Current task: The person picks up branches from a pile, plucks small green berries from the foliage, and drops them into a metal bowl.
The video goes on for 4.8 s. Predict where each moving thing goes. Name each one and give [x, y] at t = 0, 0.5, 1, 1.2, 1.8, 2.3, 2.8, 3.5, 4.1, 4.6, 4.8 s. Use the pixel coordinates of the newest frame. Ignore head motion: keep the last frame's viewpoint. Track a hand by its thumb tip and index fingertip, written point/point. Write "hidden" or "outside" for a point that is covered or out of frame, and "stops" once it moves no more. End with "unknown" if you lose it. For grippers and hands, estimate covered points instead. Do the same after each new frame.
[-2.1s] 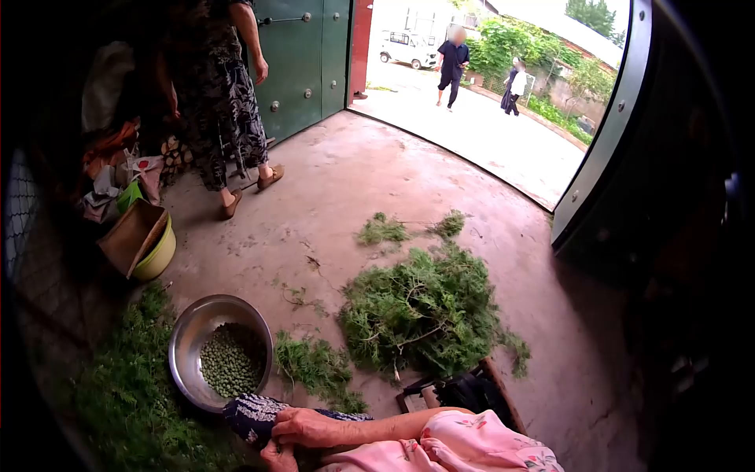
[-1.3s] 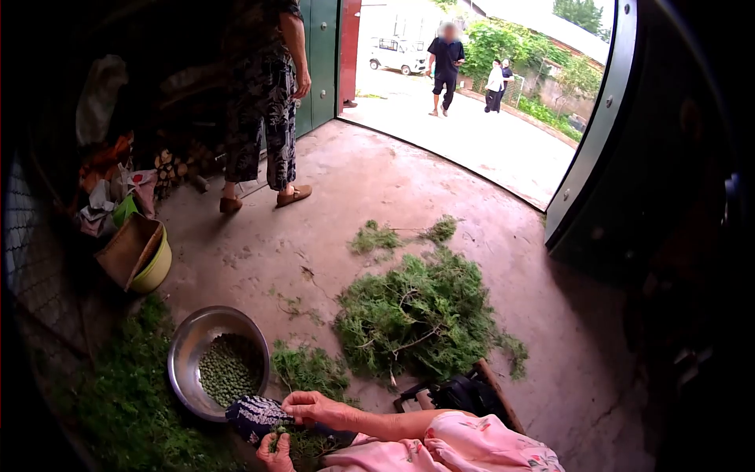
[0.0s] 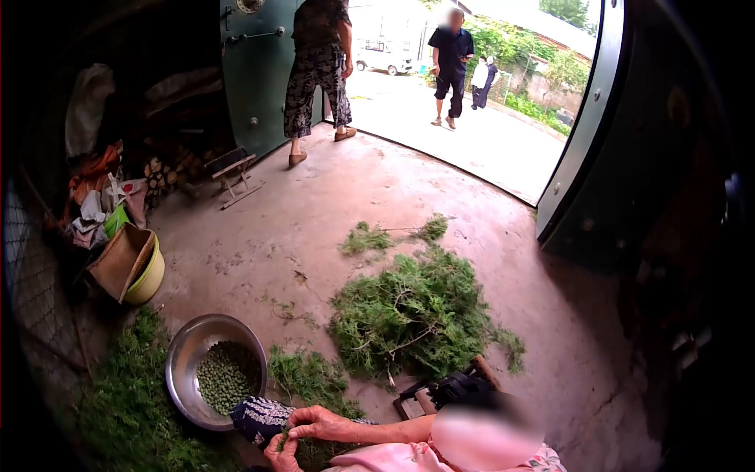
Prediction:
green cypress sprig: [309, 452] [309, 455] [307, 455] [306, 454] [241, 450] [223, 456] [278, 269] [347, 251] [243, 383] stops
left hand: [291, 436]/[297, 433] [300, 450]/[295, 443] [286, 454]/[292, 448] [303, 466]/[299, 452] [241, 459]/[234, 453] [219, 456]/[223, 448] [225, 445]/[222, 441] [256, 384]/[260, 380] [260, 392]/[260, 380] stops
right hand: [291, 433]/[290, 430] [287, 427]/[293, 433] [305, 393]/[306, 396] [298, 382]/[296, 388] [255, 355]/[254, 355] [254, 463]/[249, 451] [279, 318]/[276, 333] [347, 293]/[338, 299] [270, 410]/[270, 405] stops

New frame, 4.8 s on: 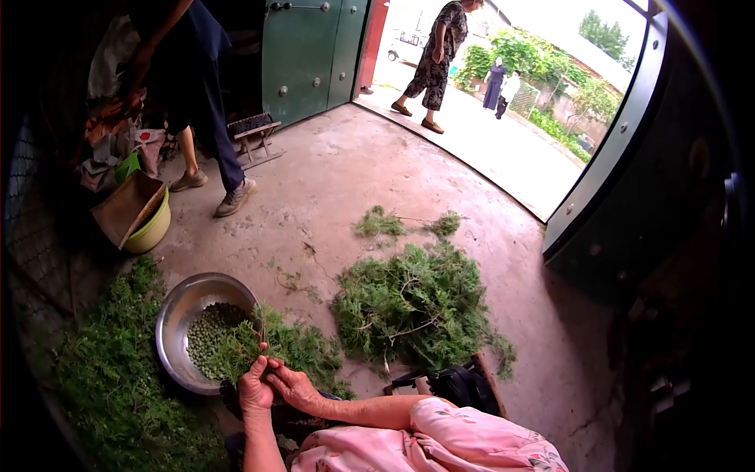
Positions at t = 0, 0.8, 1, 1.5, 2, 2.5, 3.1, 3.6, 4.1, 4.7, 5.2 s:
green cypress sprig: [248, 346] [245, 342] [245, 338] [242, 349] [267, 356] [294, 343] hidden hidden hidden hidden hidden
left hand: [260, 357]/[264, 345] [249, 355]/[260, 353] [240, 353]/[251, 348] [222, 352]/[235, 345] [239, 352]/[242, 344] [244, 352]/[243, 343] [248, 355]/[248, 346] [228, 368]/[229, 365] [245, 407]/[254, 403] [253, 410]/[260, 405] [258, 415]/[260, 409]
right hand: [271, 378]/[271, 370] [274, 378]/[280, 380] [274, 379]/[282, 381] [278, 382]/[282, 384] [311, 380]/[311, 377] [335, 361]/[336, 361] [377, 352]/[384, 349] [274, 420]/[261, 409] [458, 34]/[465, 18] [216, 413]/[209, 398] [217, 402]/[213, 390]

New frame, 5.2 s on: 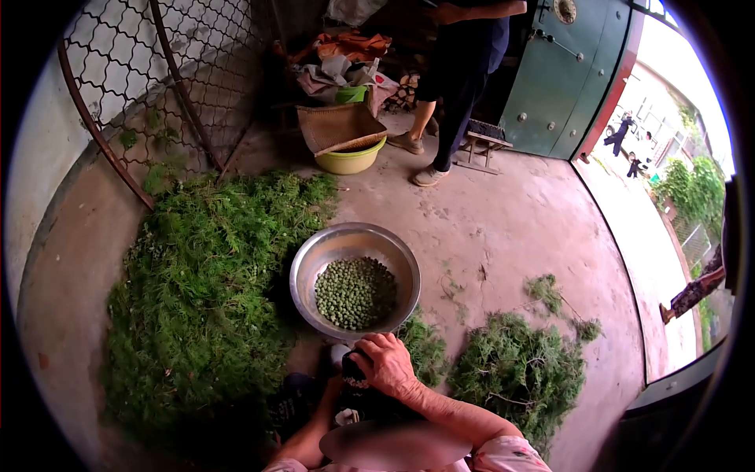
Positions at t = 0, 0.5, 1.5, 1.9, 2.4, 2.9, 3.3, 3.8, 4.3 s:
left hand: [350, 376]/[355, 373] [362, 373]/[362, 369] [359, 379]/[363, 367] [357, 370]/[359, 371] [355, 367]/[350, 373] [331, 367]/[328, 366] [363, 347]/[374, 339] [349, 432]/[342, 421] outside
right hand: [357, 356]/[362, 343] [403, 335]/[406, 330] [409, 329]/[410, 327] [401, 330]/[402, 328] [383, 334]/[385, 330] [385, 337]/[387, 331] [374, 339]/[376, 331] [336, 347]/[337, 339] [285, 379]/[283, 371]

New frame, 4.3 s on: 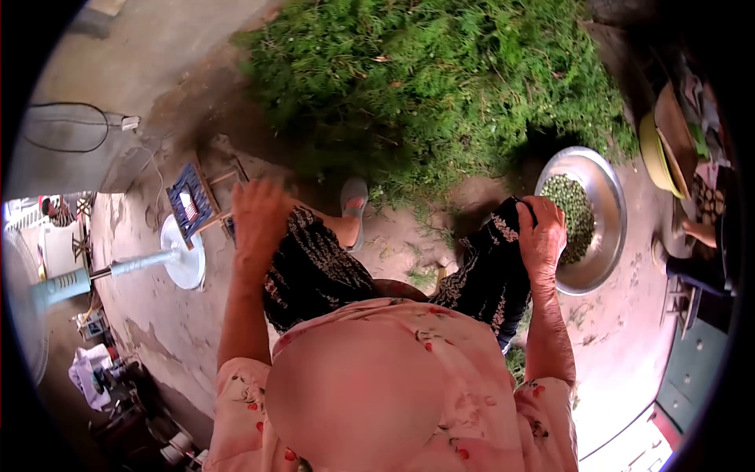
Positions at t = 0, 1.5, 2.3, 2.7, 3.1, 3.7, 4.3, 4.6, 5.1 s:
small cypress sprig: hidden hidden hidden hidden hidden [426, 50] [374, 23] [364, 30] [404, 50]
large fan-shaped cypress branch: hidden hidden hidden [372, 21] [395, 34] [401, 83] hidden hidden hidden
left hand: [289, 203]/[284, 197] [367, 118]/[369, 112] [357, 111]/[363, 102] [355, 111]/[361, 104] [366, 107]/[370, 99] [370, 104]/[374, 95] [346, 43]/[344, 42] [359, 39]/[361, 42] [390, 49]/[393, 51]
right hand: [522, 208]/[528, 201] [398, 68]/[403, 69] [378, 34]/[378, 29] [378, 49]/[388, 42] [393, 57]/[396, 58] [424, 66]/[427, 61] [378, 36]/[378, 44] [362, 69]/[364, 75] [409, 47]/[408, 39]

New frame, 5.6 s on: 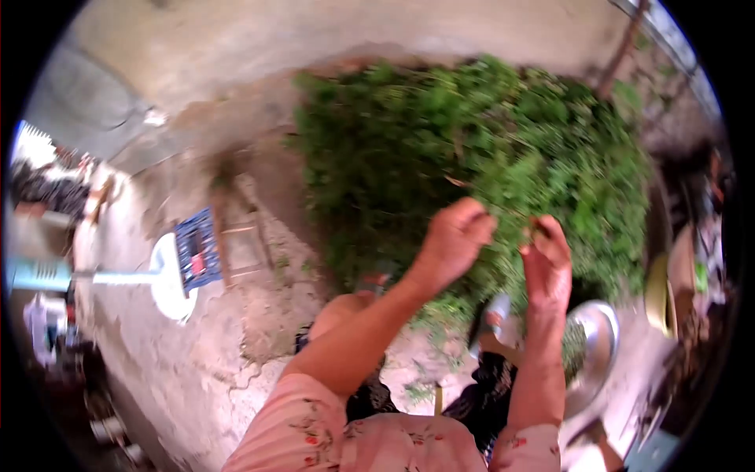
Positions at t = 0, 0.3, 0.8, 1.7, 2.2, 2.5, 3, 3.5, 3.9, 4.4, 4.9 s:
small cypress sprig: [505, 230] [501, 252] [466, 218] [516, 221] [512, 212] [495, 217] [499, 222] [500, 218] [505, 238] [488, 202] [494, 205]
left hand: [494, 223]/[490, 230] [495, 234]/[493, 236] [476, 207]/[478, 216] [480, 229]/[480, 213] [499, 250]/[500, 221] [488, 224]/[492, 229] [498, 222]/[497, 226] [492, 224]/[487, 227] [505, 240]/[496, 236] [473, 203]/[470, 212] [481, 203]/[484, 211]
right hand: [542, 232]/[544, 219] [500, 234]/[509, 218] [565, 225]/[557, 227] [502, 230]/[506, 253] [508, 228]/[499, 222] [508, 238]/[505, 215] [502, 239]/[503, 234] [571, 228]/[556, 227] [528, 227]/[515, 232] [589, 328]/[593, 326] [509, 282]/[495, 280]

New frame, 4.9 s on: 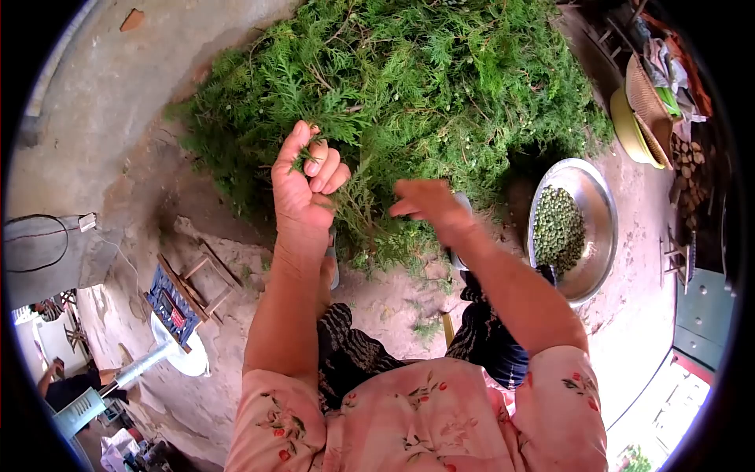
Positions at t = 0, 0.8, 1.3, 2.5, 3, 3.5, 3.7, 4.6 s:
large fan-shaped cypress branch: [373, 203] [270, 123] [312, 143] [354, 152] [363, 149] [318, 154] [329, 145] [485, 145]
left hand: [300, 127]/[310, 133] [293, 131]/[296, 124] [311, 136]/[307, 137] [366, 156]/[364, 149] [356, 173]/[353, 155] [304, 129]/[323, 131] [317, 129]/[333, 127] [296, 135]/[307, 116]
right hand: [408, 185]/[403, 190] [359, 218]/[348, 181] [356, 157]/[348, 140] [472, 77]/[461, 74] [368, 149]/[371, 118] [584, 164]/[600, 166] [495, 141]/[493, 123] [488, 178]/[477, 172]

